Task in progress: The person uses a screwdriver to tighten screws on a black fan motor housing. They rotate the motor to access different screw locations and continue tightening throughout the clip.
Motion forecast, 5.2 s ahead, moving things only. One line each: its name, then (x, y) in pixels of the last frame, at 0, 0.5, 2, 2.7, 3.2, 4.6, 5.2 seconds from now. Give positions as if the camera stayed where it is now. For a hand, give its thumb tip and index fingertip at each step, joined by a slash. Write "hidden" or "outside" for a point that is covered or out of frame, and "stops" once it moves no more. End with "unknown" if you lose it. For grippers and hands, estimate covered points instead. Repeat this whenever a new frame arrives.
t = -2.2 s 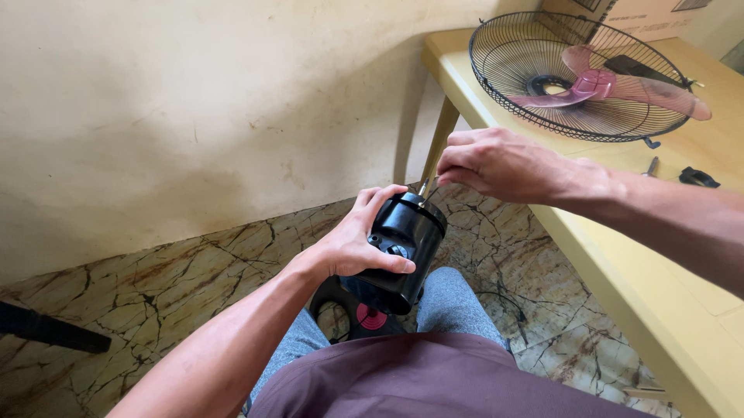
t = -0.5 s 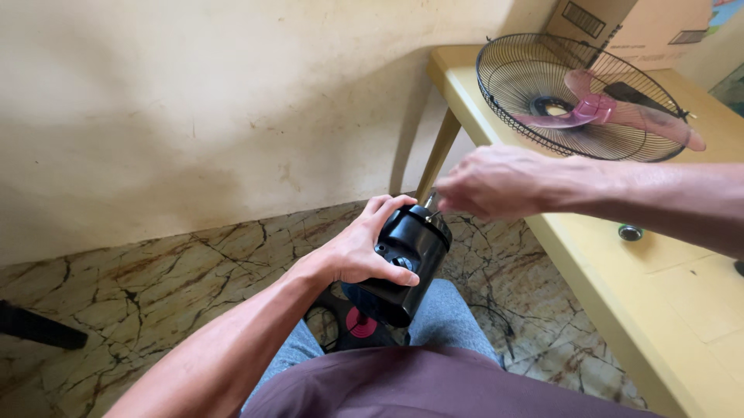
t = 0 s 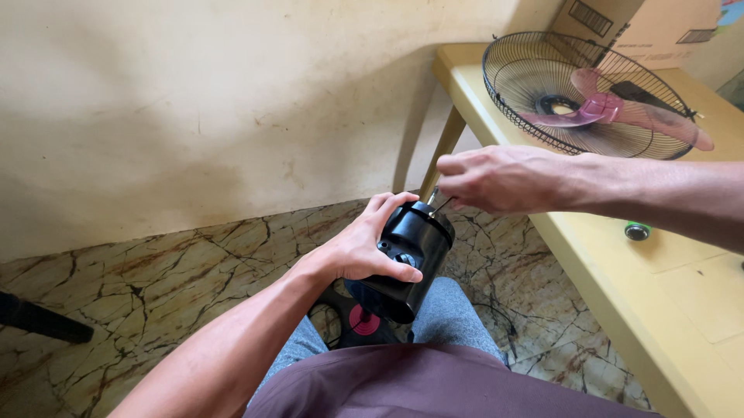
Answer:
right hand: (454, 211)/(461, 195) (458, 204)/(459, 190) (462, 210)/(464, 200) (452, 202)/(455, 201) (447, 200)/(454, 194) (467, 204)/(446, 199) (467, 200)/(461, 194)

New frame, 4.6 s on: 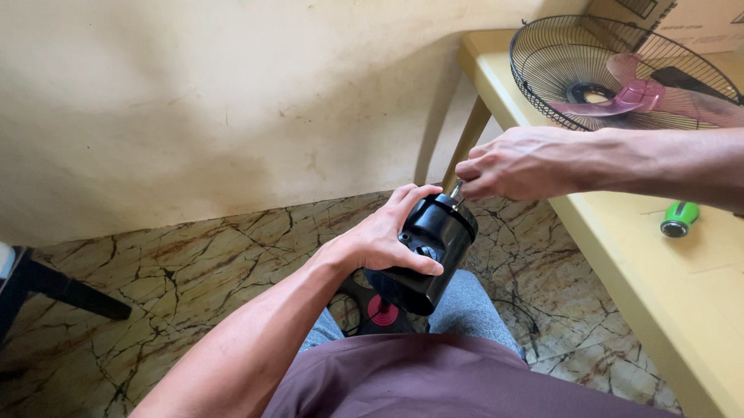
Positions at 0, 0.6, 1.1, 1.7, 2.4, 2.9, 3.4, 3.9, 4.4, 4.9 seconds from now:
right hand: (492, 196)/(470, 191) (492, 192)/(487, 186) (474, 191)/(477, 191) (478, 196)/(473, 181) (469, 197)/(475, 178) (463, 191)/(468, 171) (475, 194)/(480, 175) (470, 194)/(484, 180) (468, 192)/(466, 184) (462, 190)/(457, 177)

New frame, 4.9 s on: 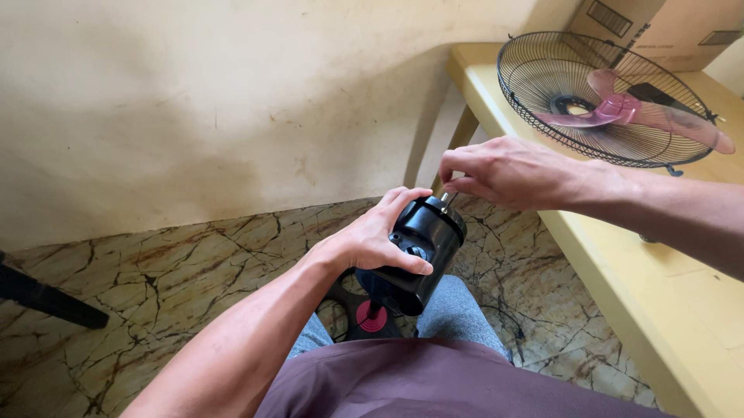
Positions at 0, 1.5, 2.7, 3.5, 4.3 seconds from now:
right hand: (450, 192)/(445, 180) (464, 198)/(478, 182) (459, 195)/(476, 185) (463, 195)/(484, 183) (455, 191)/(483, 191)

